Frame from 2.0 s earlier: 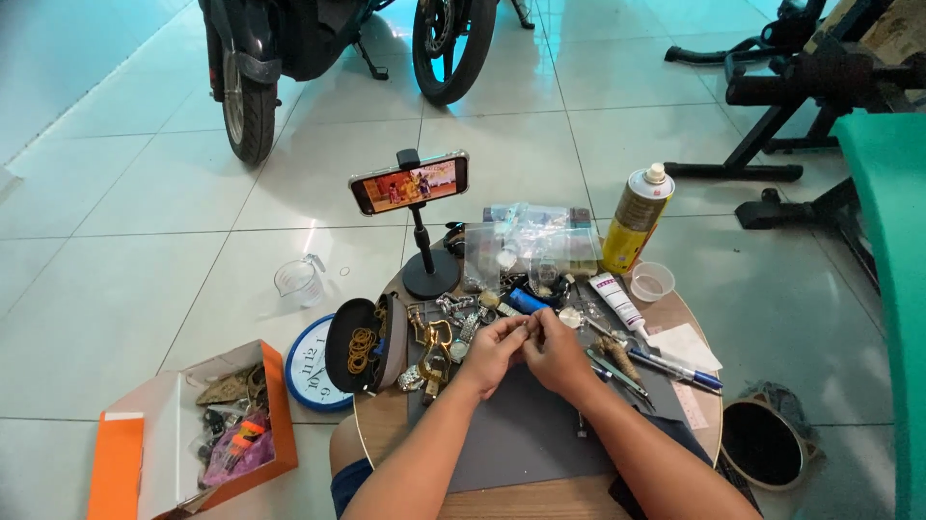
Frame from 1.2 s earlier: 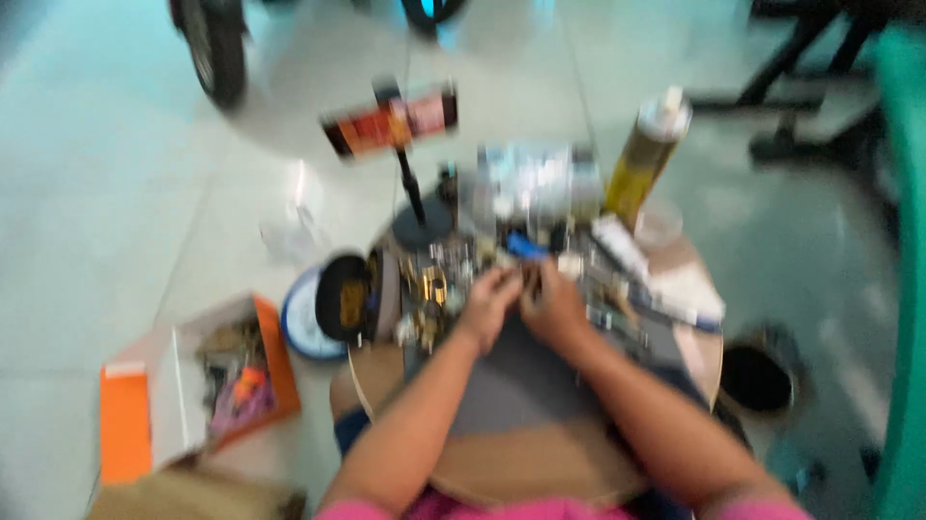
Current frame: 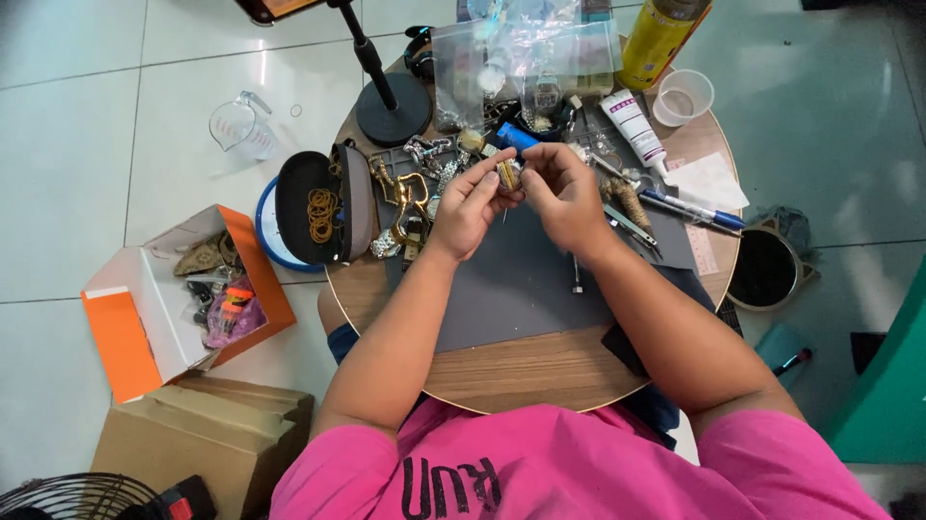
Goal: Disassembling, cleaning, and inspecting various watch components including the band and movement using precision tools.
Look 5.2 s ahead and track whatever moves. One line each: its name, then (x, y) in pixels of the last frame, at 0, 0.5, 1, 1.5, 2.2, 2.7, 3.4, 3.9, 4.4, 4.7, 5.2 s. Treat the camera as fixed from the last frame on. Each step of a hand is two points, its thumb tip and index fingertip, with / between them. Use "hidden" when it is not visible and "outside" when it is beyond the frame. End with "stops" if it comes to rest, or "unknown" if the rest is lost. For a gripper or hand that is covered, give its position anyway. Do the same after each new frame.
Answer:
left hand: (493, 175)/(509, 150) (498, 181)/(510, 155) (499, 184)/(505, 160) (498, 188)/(503, 147) (497, 185)/(507, 160) (499, 183)/(514, 166) (506, 163)/(521, 156) (501, 163)/(519, 148) (501, 174)/(520, 158) (503, 170)/(521, 154) (515, 178)/(522, 158)
right hand: (528, 175)/(525, 156) (520, 180)/(514, 165) (516, 176)/(515, 170) (509, 179)/(511, 177) (516, 178)/(509, 173) (511, 189)/(507, 184) (522, 174)/(526, 172) (514, 163)/(519, 157) (516, 168)/(519, 165) (517, 160)/(514, 155) (521, 166)/(519, 170)

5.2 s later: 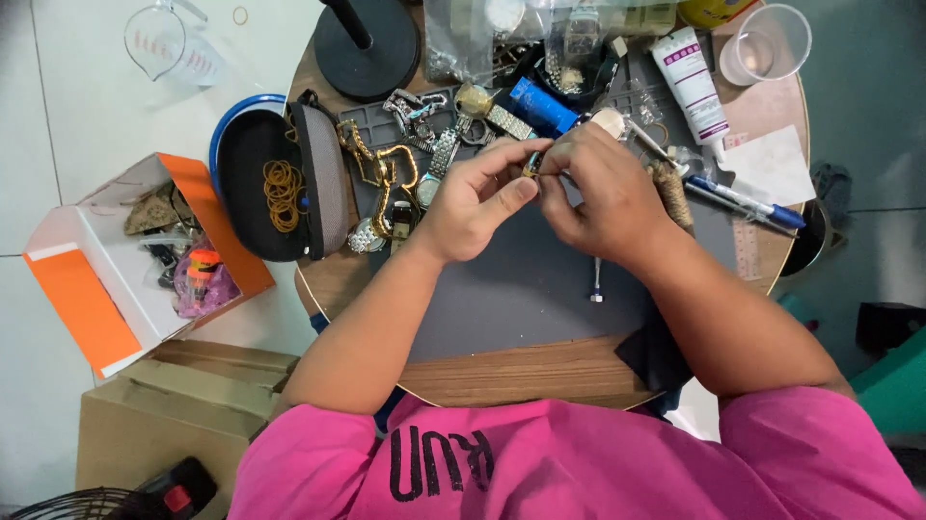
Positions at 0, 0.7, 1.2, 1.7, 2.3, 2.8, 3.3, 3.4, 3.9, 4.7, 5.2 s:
silver watch case: (532, 165) (527, 182) (527, 178) (535, 169) (509, 164) (521, 178) (535, 187) (540, 192) (508, 161) (476, 130) (486, 121)
yellow rubber band: (531, 166) (529, 182) (526, 178) (536, 167) (522, 198) (523, 176) (558, 166) (586, 151) (546, 190) (521, 179) (512, 192)
left hand: (535, 186)/(547, 147) (537, 198)/(543, 158) (538, 205)/(542, 148) (528, 178)/(543, 154) (497, 158)/(511, 151) (514, 183)/(529, 172) (530, 194)/(541, 175) (533, 202)/(541, 182) (498, 165)/(512, 148) (469, 138)/(474, 109) (466, 138)/(474, 105)
right hand: (546, 169)/(544, 177) (554, 197)/(555, 205) (536, 199)/(551, 192) (538, 196)/(549, 192) (534, 249)/(562, 249) (570, 252)/(536, 194) (604, 211)/(565, 132) (611, 197)/(574, 124) (572, 233)/(585, 228) (535, 193)/(523, 182) (498, 214)/(514, 174)

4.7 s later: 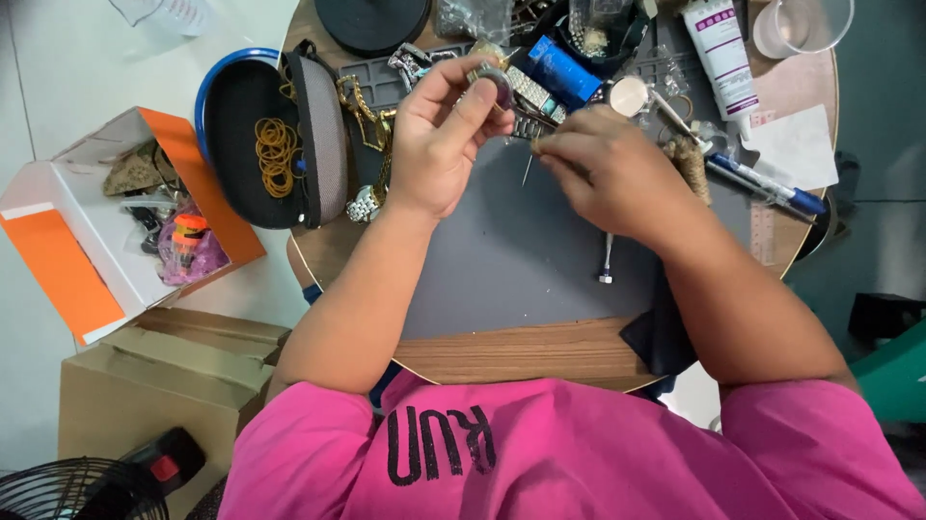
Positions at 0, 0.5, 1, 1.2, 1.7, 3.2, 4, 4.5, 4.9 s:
silver watch case: (492, 87) (503, 77) (503, 81) (545, 106) (545, 138) (555, 135) (568, 151) stops
yellow rubber band: (537, 146) (526, 160) (516, 174) stops
yellow rubber band: hidden (500, 83) (500, 86) (542, 116) (543, 140) (554, 136) (566, 152) stops
left hand: (484, 95)/(490, 63) (480, 95)/(490, 58) (493, 104)/(494, 74) (534, 135)/(530, 102) (535, 159)/(544, 100) (547, 169)/(554, 100) (559, 182)/(572, 131) stops
right hand: (551, 162)/(538, 150) (509, 184)/(529, 140) (559, 134)/(550, 93) (565, 136)/(574, 73) (564, 139)/(570, 140) (577, 148)/(575, 132) (575, 170)/(613, 132) (579, 169)/(612, 142) (575, 169)/(609, 162)

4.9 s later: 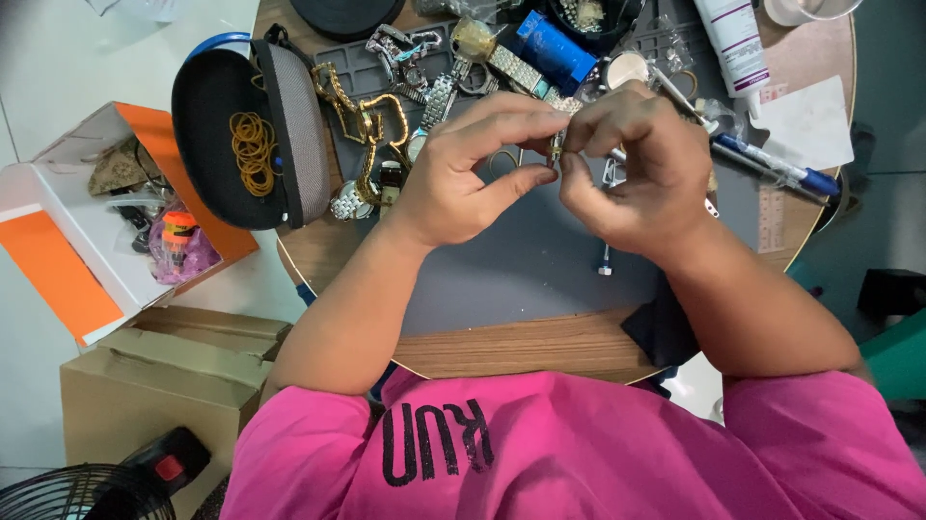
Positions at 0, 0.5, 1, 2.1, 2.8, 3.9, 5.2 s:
silver watch case: (557, 144) (561, 147) (558, 129) (536, 119) (523, 109) (543, 148) (518, 132)
yellow rubber band: (556, 146) (559, 148) (557, 130) (553, 125) (541, 124) (576, 150) (563, 155)
left hand: (547, 178)/(562, 125) (549, 179)/(565, 127) (552, 165)/(559, 107) (535, 140)/(546, 111) (521, 122)/(534, 103) (544, 163)/(550, 156) (507, 125)/(515, 137)
right hand: (567, 159)/(603, 152) (569, 159)/(604, 178) (574, 151)/(601, 165) (580, 128)/(576, 90) (579, 132)/(558, 124) (588, 176)/(606, 184) (571, 190)/(607, 200)

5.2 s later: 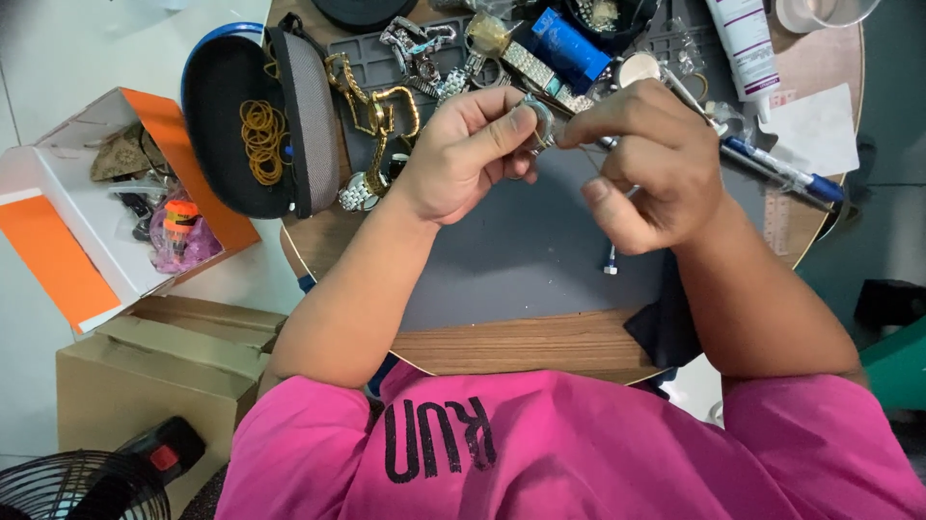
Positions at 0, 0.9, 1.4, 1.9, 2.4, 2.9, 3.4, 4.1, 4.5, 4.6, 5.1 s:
silver watch case: (537, 126) (539, 118) (557, 139) (537, 108) (545, 123) (494, 61) (554, 106) (564, 129) (551, 129) (550, 126) (553, 99)
yellow rubber band: (582, 150) (562, 128) (580, 137) (564, 116) (576, 119) hidden hidden hidden hidden hidden hidden
left hand: (527, 118)/(533, 131) (537, 122)/(544, 126) (558, 156)/(560, 159) (535, 116)/(543, 112) (547, 133)/(556, 129) (478, 69)/(489, 48) (546, 130)/(546, 95) (538, 152)/(534, 108) (534, 150)/(560, 104) (529, 149)/(553, 101) (530, 121)/(539, 66)
right hand: (588, 185)/(624, 197) (580, 167)/(565, 146) (604, 140)/(600, 150) (595, 156)/(608, 170) (589, 119)/(597, 120) (547, 147)/(536, 94) (566, 124)/(560, 90) (570, 144)/(602, 146) (552, 139)/(581, 152) (553, 138)/(588, 147) (578, 142)/(587, 112)

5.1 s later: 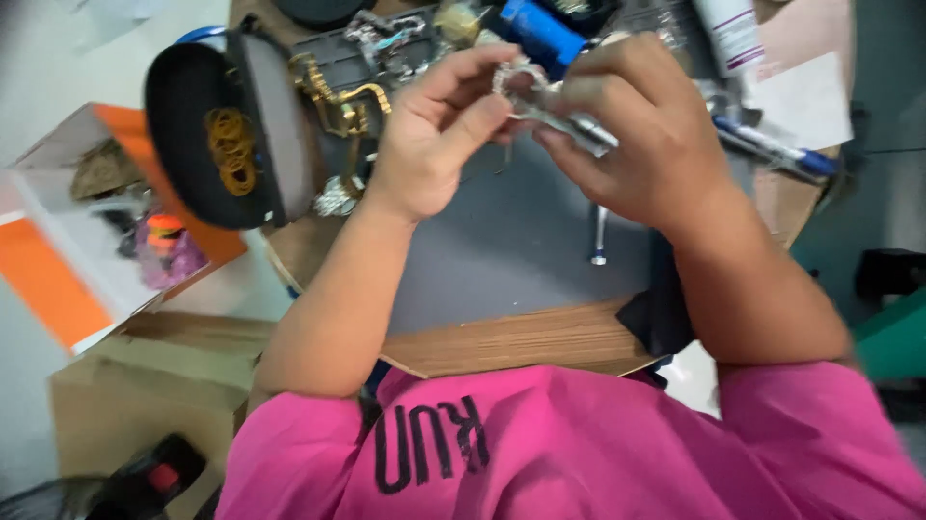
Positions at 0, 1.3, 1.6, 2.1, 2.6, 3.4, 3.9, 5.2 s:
dark cleaning cloth: (655, 315) (670, 316) (733, 370) (565, 156) (562, 146) (524, 114) (527, 104) (520, 114)
left hand: (499, 114)/(504, 57) (499, 100)/(524, 54) (494, 100)/(524, 56) (495, 108)/(527, 66) (510, 123)/(526, 65) (502, 122)/(524, 72) (498, 118)/(520, 72) (503, 113)/(532, 81)
right hand: (551, 132)/(555, 101) (679, 275)/(681, 257) (717, 313)/(724, 298) (550, 117)/(545, 88) (537, 125)/(528, 90) (531, 135)/(520, 113) (536, 123)/(524, 102) (540, 115)/(521, 100)

